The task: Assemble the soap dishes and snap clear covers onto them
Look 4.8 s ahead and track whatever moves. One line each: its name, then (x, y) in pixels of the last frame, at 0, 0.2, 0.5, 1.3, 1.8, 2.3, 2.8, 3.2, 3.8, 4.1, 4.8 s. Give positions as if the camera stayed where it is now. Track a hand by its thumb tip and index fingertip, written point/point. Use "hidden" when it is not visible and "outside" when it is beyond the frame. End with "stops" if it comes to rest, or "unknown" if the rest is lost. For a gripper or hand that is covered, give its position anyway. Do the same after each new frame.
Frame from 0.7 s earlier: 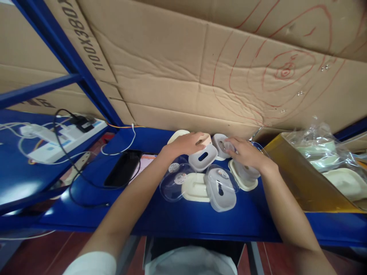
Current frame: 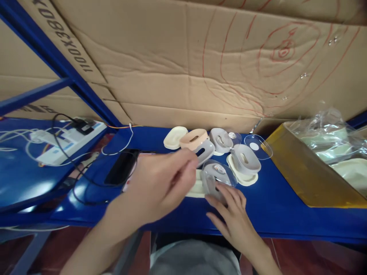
cream soap dish base: (196, 186) (196, 184) (199, 190) (202, 203) (205, 205) (206, 205) (207, 206) (205, 207) (199, 214) (199, 215) hidden
grey slotted soap tray: (217, 183) (225, 180) (225, 181) (226, 178) (225, 178) (227, 178) (234, 174) (235, 200) (223, 205) (222, 203) (207, 211)
left hand: (193, 164)/(195, 174) (198, 203)/(206, 200) (207, 227)/(214, 219) (188, 226)/(193, 214) (188, 223)/(192, 209) (188, 224)/(191, 211) (186, 223)/(191, 211) (189, 224)/(191, 207) (197, 233)/(193, 200) (198, 228)/(195, 200) (192, 234)/(193, 199)
right hand: (211, 213)/(206, 200) (226, 205)/(222, 197) (228, 200)/(223, 189) (223, 210)/(218, 200) (229, 201)/(225, 192) (233, 199)/(234, 187) (233, 186)/(241, 169) (239, 220)/(243, 196) (230, 222)/(233, 201) (229, 220)/(233, 203) (219, 229)/(216, 207)

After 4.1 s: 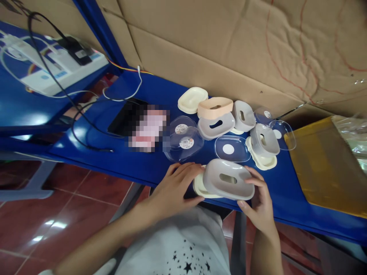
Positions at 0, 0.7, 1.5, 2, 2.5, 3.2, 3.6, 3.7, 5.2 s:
grey slotted soap tray: (229, 180) (214, 183) (212, 184) (212, 182) (212, 184) (212, 183) (212, 185) stops
clear cover with sticker: (232, 149) (232, 149) (232, 149) (241, 162) (240, 158) (239, 153) (238, 153) (240, 155) (213, 183)
left hand: (202, 195)/(206, 171) (196, 199)/(206, 170) (198, 196)/(209, 180) (197, 194)/(205, 178) (197, 196)/(205, 179) (198, 197)/(205, 179) (197, 196)/(205, 179) (197, 197)/(205, 177) (196, 195)/(205, 170)
right hand: (236, 197)/(244, 183) (223, 202)/(226, 182) (226, 196)/(227, 175) (251, 179)/(246, 176) unknown

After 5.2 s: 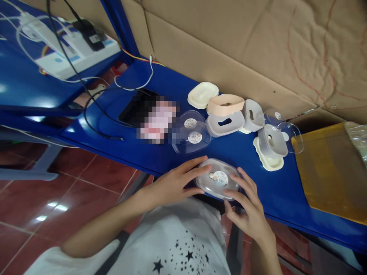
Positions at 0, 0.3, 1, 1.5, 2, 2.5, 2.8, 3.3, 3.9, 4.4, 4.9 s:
grey slotted soap tray: (217, 181) (216, 180) (240, 160) (240, 153) stops
clear cover with sticker: (218, 178) (217, 177) (241, 158) (241, 151) stops
cream soap dish base: (268, 160) (268, 160) (268, 160) (264, 156) (275, 156) (213, 179) (211, 175) (211, 175) (206, 176) hidden hidden
grey slotted soap tray: (272, 143) (272, 143) (272, 143) (272, 143) (272, 143) (272, 143) (272, 143) (270, 150) (240, 187) (214, 181) (214, 177)
left hand: (201, 188)/(212, 165) (201, 188)/(212, 165) (190, 162)/(197, 144) (190, 156)/(197, 143) (190, 157)/(197, 142) (198, 188)/(207, 168) (197, 184)/(204, 172) (197, 181)/(206, 166) (197, 184)/(209, 163) (198, 188)/(208, 162) (199, 188)/(206, 167)
right hand: (227, 199)/(223, 194) (225, 199)/(221, 194) (245, 179)/(245, 169) (263, 170)/(268, 158) (282, 172)/(281, 166) (224, 205)/(213, 205) (254, 176)/(256, 166) (263, 164)/(274, 154) (236, 206)/(251, 191) (219, 199)/(221, 180) (216, 196)/(212, 180)

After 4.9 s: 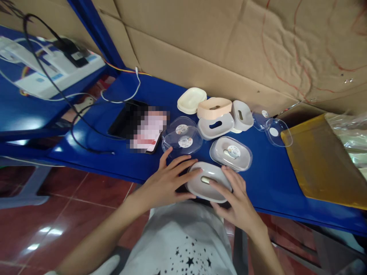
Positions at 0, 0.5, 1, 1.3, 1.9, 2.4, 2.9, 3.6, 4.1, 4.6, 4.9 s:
grey slotted soap tray: (209, 182) (209, 181) (213, 176) (216, 176) (217, 173) (213, 172) (213, 171) (215, 172) (252, 182) (256, 177) (258, 176)
clear cover with sticker: (183, 143) (183, 143) (186, 143) (214, 173) (218, 171) (216, 172) (221, 173) (233, 177) (282, 195) (296, 195) (312, 197)
grey slotted soap tray: (243, 115) (243, 115) (243, 115) (243, 115) (243, 115) (243, 115) (243, 115) (243, 115) (243, 116) (255, 117) (247, 126)
clear cover with sticker: (181, 129) (181, 129) (181, 129) (181, 129) (181, 129) (182, 132) (188, 137) (183, 131) stops
left hand: (197, 193)/(202, 172) (196, 195)/(202, 174) (180, 156)/(183, 139) (197, 186)/(206, 166) (197, 183)/(212, 166) (184, 145)/(180, 127) (186, 150)/(184, 132) (201, 183)/(210, 169) (234, 192)/(249, 180) (230, 192)/(243, 178) (235, 197)/(248, 181)
right hand: (215, 199)/(209, 184) (214, 199)/(204, 189) (218, 192)/(215, 173) (232, 184)/(236, 164) (222, 189)/(225, 172) (220, 187)/(223, 170) (221, 187)/(223, 169) (265, 155)/(273, 141) (244, 124)/(245, 119) (268, 115)/(257, 122) (258, 144)/(254, 140)

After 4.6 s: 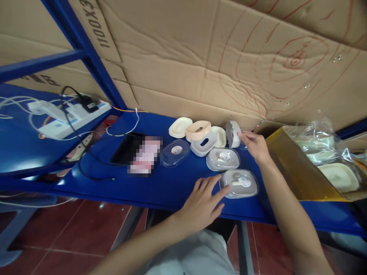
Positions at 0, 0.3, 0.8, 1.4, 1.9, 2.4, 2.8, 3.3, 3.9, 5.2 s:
grey slotted soap tray: (239, 184) (242, 184) (242, 184) (242, 184) (245, 173) (247, 167) stops
clear cover with sticker: (241, 182) (244, 180) (244, 180) (244, 180) (242, 170) (248, 165) stops
grey slotted soap tray: (233, 134) (224, 142) (210, 179) (198, 189) (198, 189) (196, 188) (195, 184) (195, 184) (195, 184) (199, 190)
cream soap dish base: (180, 127) (180, 127) (180, 127) (180, 127) (180, 127) (180, 127) (180, 127) (180, 127) (180, 127) (192, 210)
left hand: (220, 202)/(230, 187) (225, 207)/(234, 189) (204, 184)/(208, 170) (188, 202)/(193, 184) (190, 202)/(193, 184) (189, 202)/(192, 179) (190, 198)/(190, 175) (190, 199)/(190, 175) (189, 199)/(190, 175) (199, 205)/(191, 179)
right hand: (239, 132)/(235, 138) (233, 155)/(231, 152) (222, 187)/(217, 179) (236, 169)/(231, 159) (245, 167)/(241, 160) (207, 159)/(201, 149) (203, 156)/(198, 151) (201, 143)/(197, 134) (182, 134)/(181, 135) (211, 203)/(210, 181)

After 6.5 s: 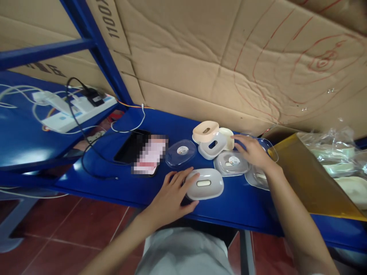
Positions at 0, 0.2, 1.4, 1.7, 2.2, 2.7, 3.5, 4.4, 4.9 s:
grey slotted soap tray: (204, 184) (204, 184) (204, 185) (205, 189) (206, 189) (206, 194) (204, 195) (205, 187) (197, 175)
clear cover with sticker: hidden hidden (249, 141) (244, 142) (244, 137) (208, 191) (205, 192) (205, 184) (198, 172)
left hand: (193, 198)/(200, 176) (193, 197)/(200, 176) (191, 200)/(200, 178) (191, 202)/(201, 179) (191, 204)/(201, 178) (192, 206)/(198, 173) (195, 207)/(201, 176) (192, 198)/(199, 183) (190, 184)/(190, 171)
right hand: (235, 145)/(228, 139) (233, 139)/(227, 134) (243, 145)/(249, 138) (244, 147)/(247, 142) (235, 141)/(246, 131) (214, 213)/(211, 181) (207, 209)/(202, 183) (243, 165)/(243, 149) (257, 155)/(259, 150)

